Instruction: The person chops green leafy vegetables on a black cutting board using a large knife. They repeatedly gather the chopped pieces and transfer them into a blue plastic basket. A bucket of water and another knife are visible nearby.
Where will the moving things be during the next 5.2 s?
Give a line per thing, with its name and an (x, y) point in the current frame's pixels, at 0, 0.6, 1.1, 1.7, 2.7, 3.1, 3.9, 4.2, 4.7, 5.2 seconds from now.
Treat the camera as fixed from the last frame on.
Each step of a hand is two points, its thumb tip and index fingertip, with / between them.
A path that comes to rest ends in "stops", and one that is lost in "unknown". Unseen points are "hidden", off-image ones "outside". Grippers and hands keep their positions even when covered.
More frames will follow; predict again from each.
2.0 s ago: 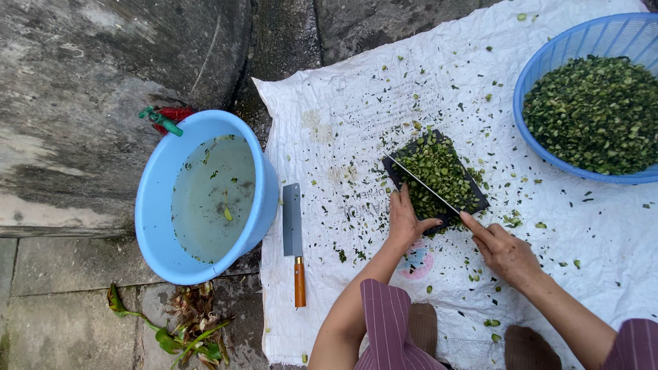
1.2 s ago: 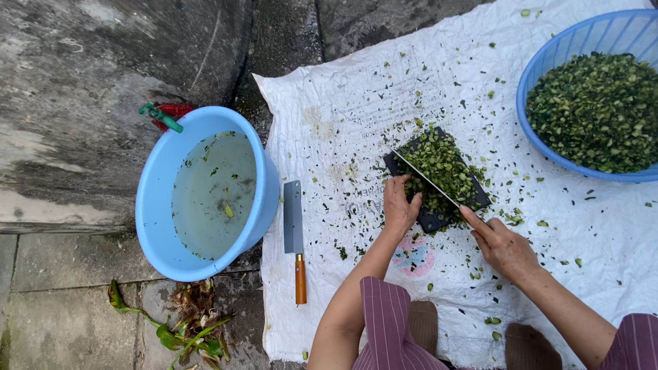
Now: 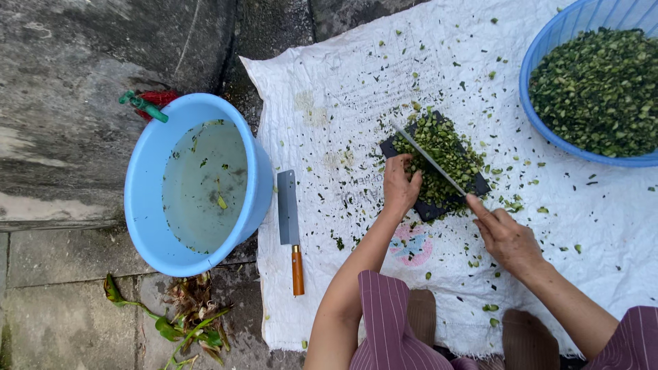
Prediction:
large cleaver with dark wooden handle: (440, 171) (453, 165) (455, 164) (465, 170) (490, 164) (454, 156) (439, 172) (445, 163) (433, 178) (446, 160)
small pile of chopped greens: (439, 160) (437, 163) (437, 163) (440, 174) (438, 176) (438, 174) (436, 167) (443, 170) (436, 166) (436, 166)
left hand: (420, 173)/(410, 158) (398, 156)/(387, 138) (393, 152)/(386, 134) (421, 146)/(413, 127) (418, 144)/(401, 121) (425, 136)/(407, 122) (434, 190)/(408, 159) (434, 174)/(423, 150) (420, 204)/(390, 172) (427, 199)/(411, 179)
right hand: (475, 225)/(467, 197) (484, 217)/(479, 185) (487, 222)/(484, 190) (500, 228)/(494, 198) (511, 224)/(521, 188) (488, 203)/(484, 168) (474, 218)/(464, 190) (476, 216)/(470, 186) (474, 222)/(461, 194) (479, 214)/(470, 185)

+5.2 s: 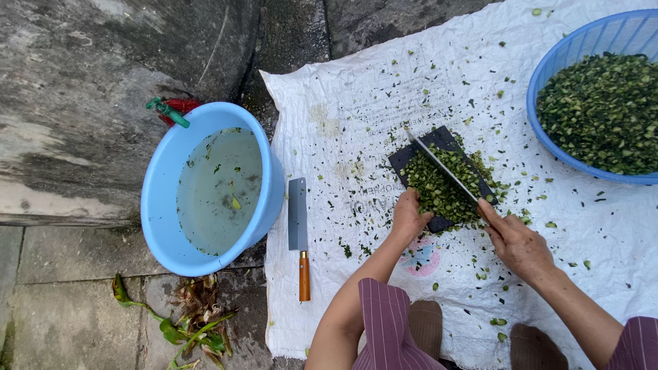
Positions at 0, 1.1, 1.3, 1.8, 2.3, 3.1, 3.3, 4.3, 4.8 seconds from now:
large cleaver with dark wooden handle: (454, 177) (463, 171) (460, 183) (452, 180) (512, 149) (482, 155) (465, 185) (458, 181) (451, 180)
left hand: (434, 215)/(419, 194) (442, 189)/(432, 169) (438, 200)/(430, 185) (470, 252)/(488, 235) (486, 159)/(460, 135) (449, 191)/(457, 180) (442, 185)/(431, 166) (439, 189)/(427, 165) (432, 208)/(399, 179)
right hand: (486, 232)/(478, 202) (491, 235)/(488, 203) (493, 235)/(485, 204) (489, 234)/(484, 203) (531, 226)/(551, 187) (508, 232)/(520, 196) (496, 243)/(492, 211) (493, 239)/(489, 208) (490, 242)/(485, 211)

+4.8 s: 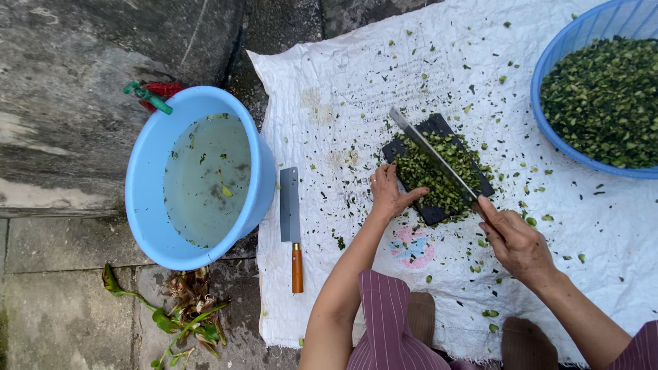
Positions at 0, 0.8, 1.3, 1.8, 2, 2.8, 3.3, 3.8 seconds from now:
large cleaver with dark wooden handle: (446, 168) (459, 168) (446, 170) (456, 166) (454, 169) (501, 181) (516, 177) (473, 163)
small pile of chopped greens: (438, 171) (441, 169) (438, 170) (442, 171) (441, 168) (438, 179) (438, 184) (432, 181)
left hand: (427, 194)/(394, 164) (429, 177)/(419, 156) (430, 194)/(397, 166) (431, 177)/(420, 154) (416, 174)/(406, 157) (413, 128)/(408, 122) (455, 156)/(442, 130) (469, 181)/(445, 151)
right hand: (484, 229)/(480, 199) (489, 232)/(486, 200) (481, 230)/(478, 200) (483, 225)/(479, 195) (489, 227)/(483, 196) (522, 251)/(538, 217) (533, 236)/(549, 206) (498, 227)/(505, 190)

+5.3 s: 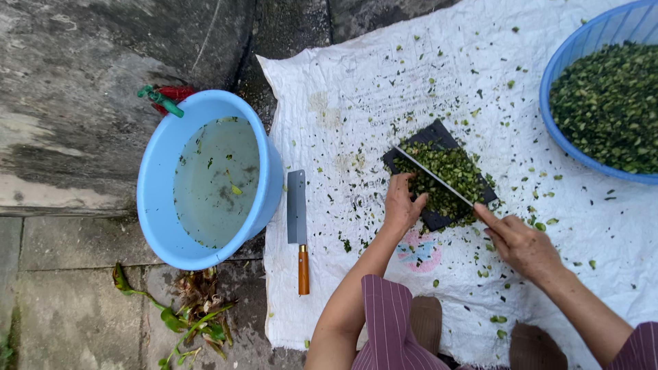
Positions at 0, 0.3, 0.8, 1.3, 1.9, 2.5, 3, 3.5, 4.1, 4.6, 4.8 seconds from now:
large cleaver with dark wooden handle: (445, 185) (449, 176) (456, 179) (450, 182) (446, 177) (451, 179) (483, 136) (502, 151) (516, 142) (523, 148) (522, 149)
small pile of chopped greens: (441, 178) (443, 175) (443, 175) (443, 175) (443, 175) (443, 175) (443, 175) (443, 175) (428, 166) (421, 169) (423, 169)
left hand: (426, 196)/(411, 172) (435, 215)/(405, 179) (426, 181)/(408, 156) (432, 209)/(399, 166) (411, 184)/(389, 162) (429, 224)/(421, 213) (493, 249)/(512, 225) (439, 247)/(447, 242) (483, 172)/(472, 147) (483, 180)/(494, 173) (453, 179)/(460, 172)
right hand: (486, 234)/(473, 203) (485, 232)/(477, 202) (490, 231)/(483, 201) (484, 235)/(477, 202) (483, 236)/(477, 207) (484, 231)/(477, 200) (509, 211)/(522, 171) (525, 226)/(540, 188) (533, 224)/(553, 184) (533, 229)/(556, 190) (537, 230)/(559, 189)

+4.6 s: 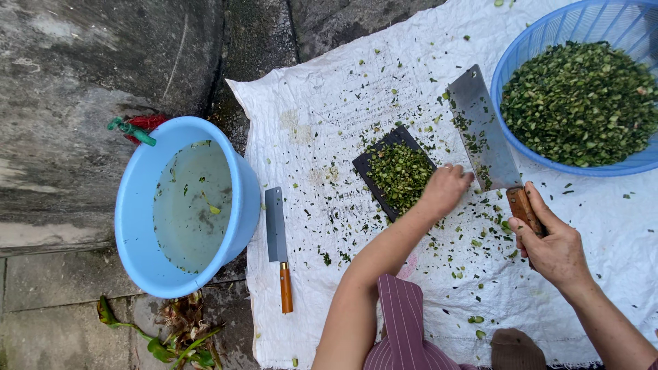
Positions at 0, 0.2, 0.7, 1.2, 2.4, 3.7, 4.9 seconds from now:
large cleaver with dark wooden handle: (492, 147) (491, 148) (443, 155) (416, 175) (436, 171) (453, 154) (425, 179)
left hand: (462, 181)/(471, 172) (433, 182)/(439, 175) (417, 178)/(420, 167) (407, 212)/(369, 182) (374, 170)/(372, 148) (421, 200)/(399, 177) (415, 192)/(397, 169)
right hand: (511, 225)/(528, 185) (514, 226)/(531, 184) (479, 226)/(482, 191) (457, 231)/(449, 202) (471, 228)/(467, 194) (487, 222)/(492, 186) (465, 227)/(453, 199)

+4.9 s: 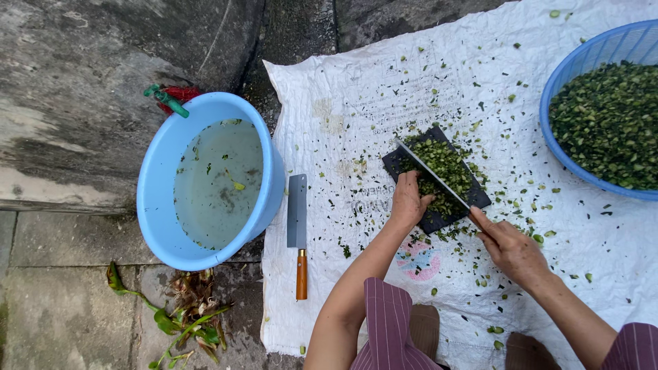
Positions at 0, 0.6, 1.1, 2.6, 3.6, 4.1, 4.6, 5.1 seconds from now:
large cleaver with dark wooden handle: (445, 186) (466, 182) (495, 178) (543, 149) (499, 185) (462, 199) (456, 198) (463, 187)
black cutting board: (436, 179) (437, 180) (460, 200) stops
small pile of chopped greens: (439, 174) (459, 189) (459, 189) (459, 189) (454, 193) stops
left hand: (431, 197)/(417, 172) (411, 157)/(393, 141) (407, 163)/(387, 152) (530, 248)/(532, 240) (469, 202)/(464, 192) (454, 225)/(426, 184) (442, 206)/(429, 182) (450, 218)/(431, 184)
right hand: (480, 238)/(471, 209) (499, 241)/(499, 211) (525, 233)/(523, 201) (547, 237)/(577, 201) (519, 250)/(534, 214) (492, 255)/(490, 224) (490, 252)/(484, 223) (495, 249)/(494, 218)

